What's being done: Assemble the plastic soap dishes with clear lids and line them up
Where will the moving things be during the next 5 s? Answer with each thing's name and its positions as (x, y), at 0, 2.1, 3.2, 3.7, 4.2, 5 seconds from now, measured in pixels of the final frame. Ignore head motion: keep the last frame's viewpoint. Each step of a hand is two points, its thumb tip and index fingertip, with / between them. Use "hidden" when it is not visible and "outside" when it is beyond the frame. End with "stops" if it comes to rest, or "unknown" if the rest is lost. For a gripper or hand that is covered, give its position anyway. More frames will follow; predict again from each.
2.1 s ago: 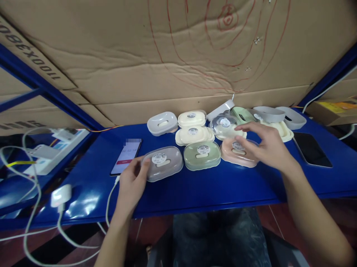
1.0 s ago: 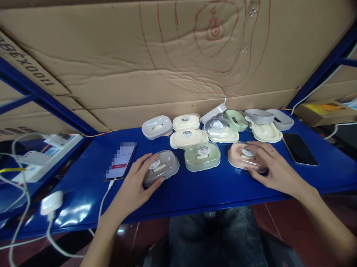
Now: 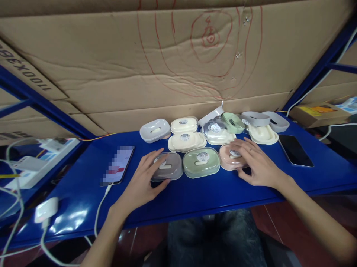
grey soap tray with cream base: (155, 131) (156, 121) (158, 126) (164, 127) (183, 122) (202, 133)
left hand: (168, 176)/(171, 155) (156, 131)/(156, 116) (161, 137)/(156, 118) (164, 142)/(162, 120) (184, 136)/(181, 102) (193, 133)/(185, 125)

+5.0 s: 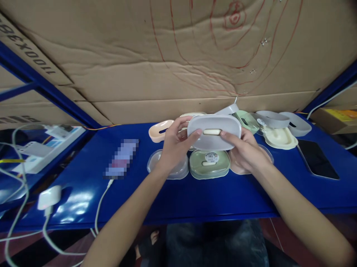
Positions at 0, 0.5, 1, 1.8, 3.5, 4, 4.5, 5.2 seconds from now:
left hand: (206, 131)/(195, 121) (205, 131)/(202, 119) (207, 130)/(200, 126) (191, 118)/(203, 127) (203, 132)/(201, 124) (205, 133)/(202, 124) (204, 131)/(201, 126) (205, 135)/(202, 126)
right hand: (218, 132)/(217, 124) (225, 133)/(228, 123) (225, 128)/(228, 122) (224, 135)/(228, 111) unknown

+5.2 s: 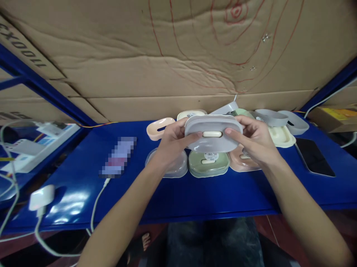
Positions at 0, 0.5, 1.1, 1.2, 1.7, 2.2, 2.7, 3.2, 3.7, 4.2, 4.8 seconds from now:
grey soap tray with cream base: (213, 133) (181, 119) (189, 121) (190, 122) (202, 126) (208, 132) (204, 131) (205, 132) (207, 133) stops
clear lid with sticker: hidden (228, 128) (225, 127) (226, 128) (236, 112) (211, 131) stops
left hand: (206, 133)/(203, 124) (177, 116)/(173, 113) (174, 112)/(177, 113) (173, 112)/(177, 113) (186, 114)/(194, 115) (192, 117)/(202, 119) (190, 114)/(202, 120) (212, 130)/(205, 121) (190, 120)/(205, 118) (188, 121)/(203, 118) (190, 118)/(205, 118)
right hand: (225, 129)/(223, 123) (259, 129)/(253, 121) (222, 137)/(220, 118) (222, 138)/(219, 119) (224, 132)/(233, 93) (210, 148)/(203, 124) (211, 148)/(203, 129) (208, 148)/(202, 129) (207, 149)/(211, 117) (212, 147)/(211, 120) (210, 149)/(207, 123)

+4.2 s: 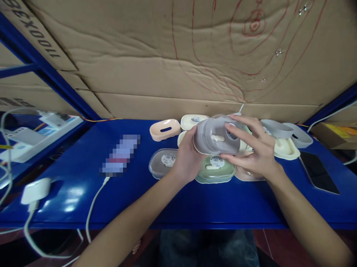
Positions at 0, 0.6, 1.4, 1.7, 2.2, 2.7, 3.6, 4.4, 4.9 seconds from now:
grey soap tray with cream base: (218, 137) (219, 138) (227, 127) (228, 132) (229, 128) (225, 131) hidden (149, 163) (152, 162)
clear lid with sticker: (223, 135) (222, 136) (227, 135) (228, 142) (229, 136) (225, 136) hidden (148, 160) (152, 158)
left hand: (199, 124)/(214, 123) (202, 122)/(216, 123) (225, 150)/(214, 118) (217, 148)/(211, 124) (221, 150)/(214, 118) (224, 143)/(211, 111) unknown
right hand: (220, 153)/(226, 126) (217, 155)/(221, 129) (229, 147)/(238, 124) (227, 150)/(242, 129) (233, 149)/(245, 131) (237, 137)/(241, 135) (232, 133)/(231, 130) (230, 146)/(228, 144) (257, 183)/(263, 159)

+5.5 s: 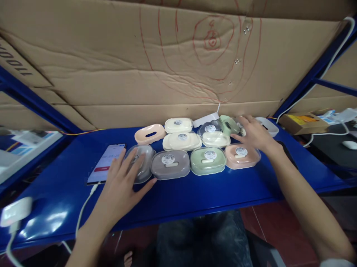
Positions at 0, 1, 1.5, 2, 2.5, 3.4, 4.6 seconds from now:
green slotted soap tray: (229, 125) (232, 122) (231, 125) (235, 124) (244, 116) (250, 114) (222, 121)
cream soap dish base: (216, 139) (216, 139) (216, 139) (216, 139) (217, 138) (220, 136) (183, 127)
left hand: (153, 176)/(148, 152) (165, 133)/(162, 123) (158, 142)/(152, 131) (160, 135)/(153, 126) unknown
right hand: (232, 134)/(233, 118) (238, 121)/(229, 114) (239, 119)/(233, 114) (244, 120)/(238, 113) (256, 112)/(250, 106) (262, 111)/(255, 104) (237, 109)/(231, 108)

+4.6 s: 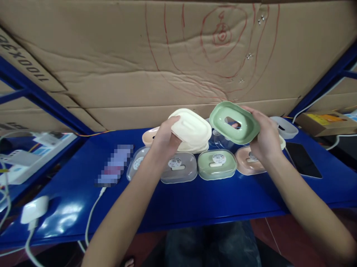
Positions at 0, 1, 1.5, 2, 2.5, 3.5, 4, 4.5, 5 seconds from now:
green slotted soap tray: (234, 123) (207, 134) (205, 136) (214, 135) (214, 139) (183, 120) (188, 124) (199, 131) (200, 135)
cream soap dish base: (190, 128) (205, 141) (205, 138) (214, 133) (215, 133) (184, 124) (189, 128) (200, 135) (202, 138)
clear lid with sticker: (223, 139) (223, 139) (223, 139) (223, 139) (223, 139) (223, 139) (246, 135) (254, 121) (249, 115)
left hand: (186, 118)/(188, 114) (185, 124)/(197, 127) (198, 133)/(199, 131) (207, 142)/(201, 131) (205, 146)/(200, 133) (176, 120)/(176, 114) (172, 119)/(177, 120) (182, 122)/(188, 125) (180, 122)/(193, 125)
right hand: (251, 110)/(243, 109) (219, 156)/(206, 148) (216, 157)/(210, 145) (224, 140)/(229, 132) (225, 144)/(228, 134) (243, 134)/(247, 122) (248, 133)/(254, 126) (259, 113)/(252, 116) (261, 108)/(241, 103)

